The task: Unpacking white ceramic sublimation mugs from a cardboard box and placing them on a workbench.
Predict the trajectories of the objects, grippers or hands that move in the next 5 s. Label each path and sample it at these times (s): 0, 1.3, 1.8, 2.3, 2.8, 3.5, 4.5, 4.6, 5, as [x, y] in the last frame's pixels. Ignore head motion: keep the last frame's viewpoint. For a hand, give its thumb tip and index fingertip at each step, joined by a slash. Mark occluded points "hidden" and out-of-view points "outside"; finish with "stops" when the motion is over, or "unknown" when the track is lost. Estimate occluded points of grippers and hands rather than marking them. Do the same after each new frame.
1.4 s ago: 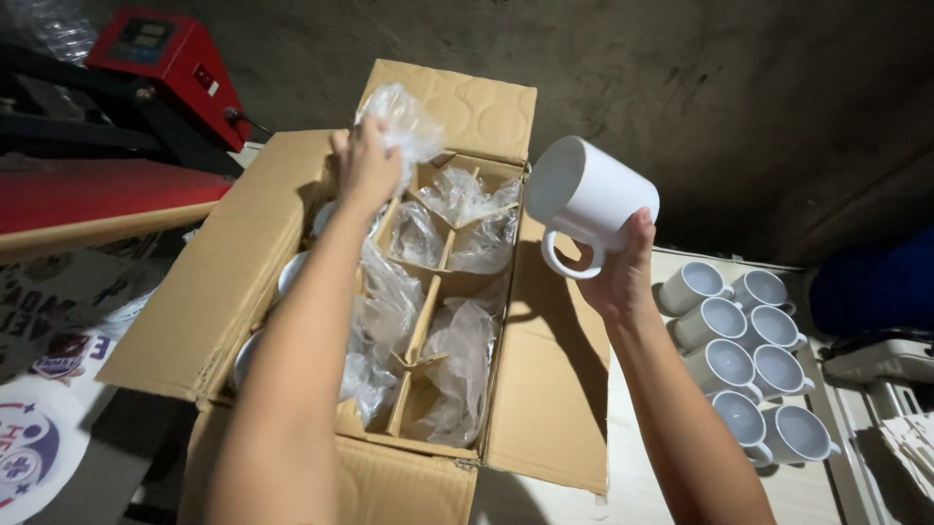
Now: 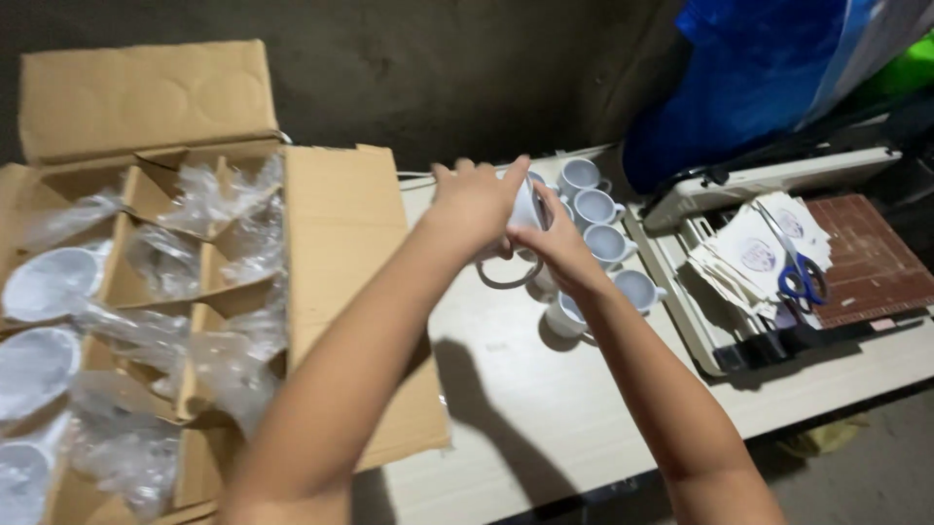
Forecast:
white ceramic mug: [521, 219] [485, 220] [489, 209] stops
white ceramic mug: [53, 283] [53, 283] [53, 283] [53, 283] [53, 283] [50, 266] outside outside outside
clear plastic bag: [55, 283] [55, 283] [55, 283] [55, 283] [55, 283] [59, 263] outside outside [8, 237]
left hand: [505, 252]/[525, 159] [512, 232]/[470, 199] [515, 222]/[471, 192] [548, 152]/[519, 140] [160, 139]/[158, 149] [17, 285]/[14, 267] [87, 256]/outside [84, 257]/outside [66, 255]/outside
right hand: [517, 223]/[516, 185] [552, 279]/[550, 254] [552, 278]/[549, 257] [545, 240]/[549, 222] [279, 197]/[274, 179] [80, 270]/[90, 268] outside outside [20, 206]/[22, 162]

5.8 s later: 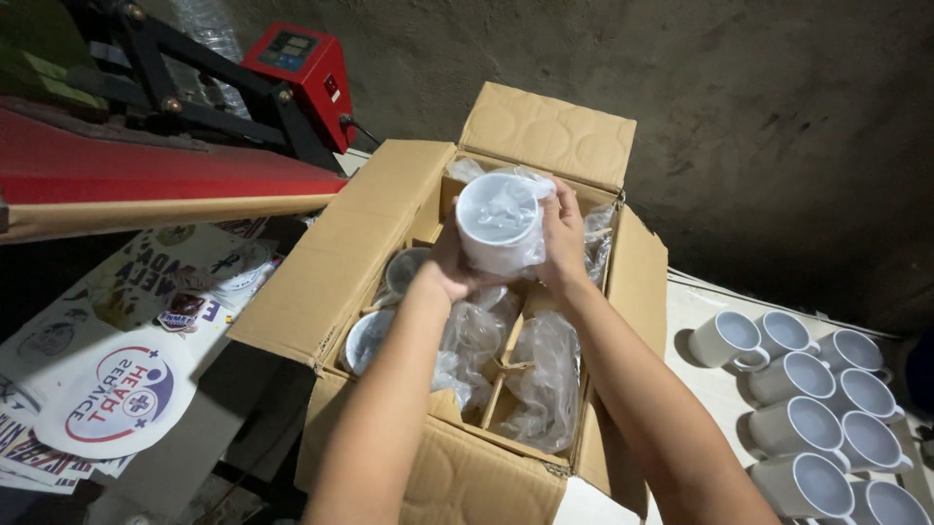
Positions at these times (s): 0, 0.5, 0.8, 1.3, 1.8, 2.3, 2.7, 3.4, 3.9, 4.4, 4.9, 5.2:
white ceramic mug: [501, 222] [505, 240] [492, 233] [487, 220] [490, 222] [482, 214] [497, 190] [463, 187] [462, 216] [481, 222] [510, 231] [510, 231]
clear plastic bag: [505, 230] [517, 238] [508, 234] [524, 210] [509, 206] [486, 211] [446, 202] [417, 212] [422, 197] [479, 221] [574, 259] [656, 292]
left hand: [449, 197]/[492, 211] [471, 203]/[501, 208] [484, 243]/[486, 212] [440, 195]/[478, 198] [460, 205]/[491, 197] [425, 188]/[459, 192] [403, 193]/[406, 193] [375, 213]/[375, 189] [434, 196]/[420, 193] [460, 216]/[465, 198] [559, 286]/[571, 257] [659, 306]/[658, 274]
right hand: [549, 191]/[543, 180] [566, 184]/[549, 190] [555, 192]/[535, 189] [573, 195]/[572, 178] [543, 194]/[535, 179] [554, 207]/[547, 172] [533, 186]/[530, 186] [478, 172]/[481, 171] [485, 206]/[492, 206] [495, 228]/[496, 200] [591, 287]/[595, 248] [668, 295]/[654, 259]

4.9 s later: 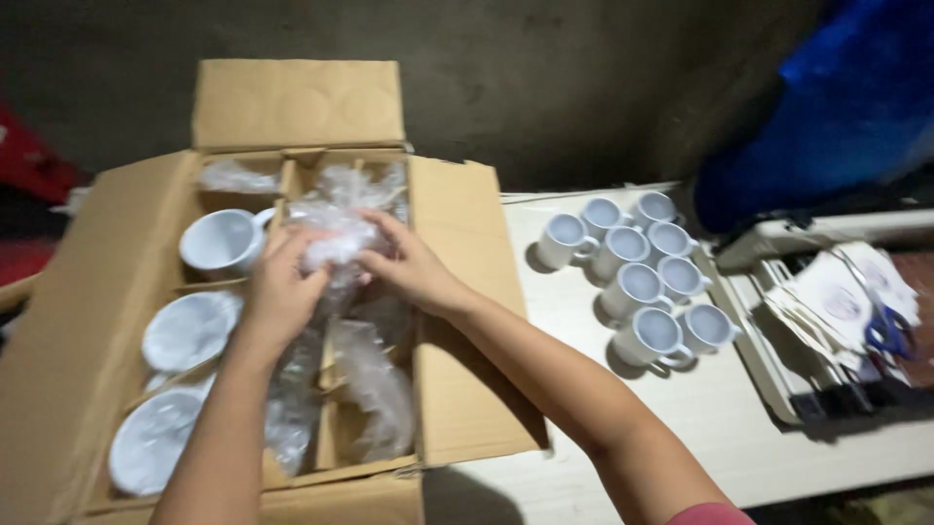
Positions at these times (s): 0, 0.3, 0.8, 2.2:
white ceramic mug: [222, 242] [222, 242] [191, 257] [156, 167]
clear plastic bag: [333, 239] [422, 240] [311, 211] hidden
left hand: [331, 272]/[332, 237] [428, 254]/[418, 222] [234, 271]/[217, 269] [231, 211]/[222, 200]
right hand: [359, 261]/[351, 218] [429, 240]/[406, 210] [334, 227]/[315, 188] [258, 181]/[293, 130]

